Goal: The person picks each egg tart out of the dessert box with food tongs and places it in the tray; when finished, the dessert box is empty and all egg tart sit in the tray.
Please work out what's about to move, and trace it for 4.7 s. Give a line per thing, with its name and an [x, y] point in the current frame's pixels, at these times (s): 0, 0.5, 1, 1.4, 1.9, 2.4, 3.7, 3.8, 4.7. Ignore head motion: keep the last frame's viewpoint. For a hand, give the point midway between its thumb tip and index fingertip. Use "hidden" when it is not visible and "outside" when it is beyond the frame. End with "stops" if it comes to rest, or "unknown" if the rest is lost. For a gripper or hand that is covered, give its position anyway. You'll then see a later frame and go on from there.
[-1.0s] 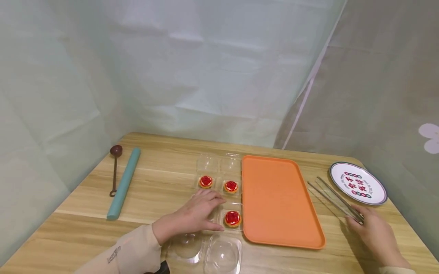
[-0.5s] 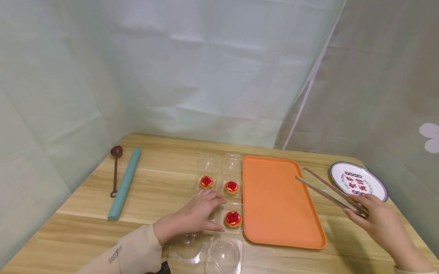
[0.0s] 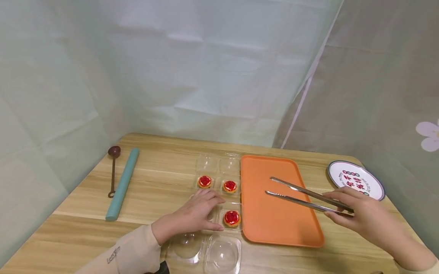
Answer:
metal food tongs: [310, 199] [287, 212] [275, 216] [270, 216] [269, 216] [278, 211] [314, 219] [314, 220] [318, 215]
egg tart with red topping: [232, 218] [232, 218] [232, 218] [232, 218] [231, 218] [236, 209] [277, 211] [278, 212] [277, 215]
right hand: [318, 208] [290, 218] [276, 220] [270, 220] [269, 219] [277, 215] [321, 228] [322, 228] [324, 224]

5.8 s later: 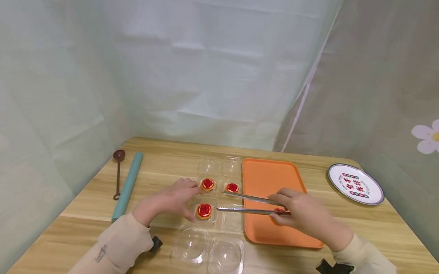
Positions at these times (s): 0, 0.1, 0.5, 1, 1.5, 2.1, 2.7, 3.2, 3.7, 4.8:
metal food tongs: [259, 205] [252, 207] [240, 210] [237, 210] [236, 209] [243, 205] [270, 202] [289, 211] [295, 220] [288, 198]
egg tart with red topping: [204, 211] [204, 211] [204, 211] [204, 211] [204, 211] [207, 204] [233, 198] [254, 205] [261, 213] [261, 214]
left hand: [192, 207] [193, 208] [192, 210] [192, 210] [192, 210] [192, 210] [192, 209] [191, 210] [191, 210] [204, 186]
right hand: [261, 209] [256, 211] [242, 213] [239, 211] [238, 211] [243, 208] [272, 209] [294, 218] [301, 227] [295, 206]

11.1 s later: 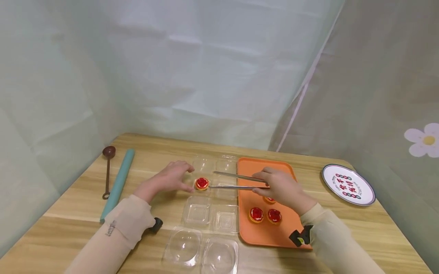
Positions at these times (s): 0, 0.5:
metal food tongs: [246, 182] [235, 181]
right hand: [245, 186] [235, 185]

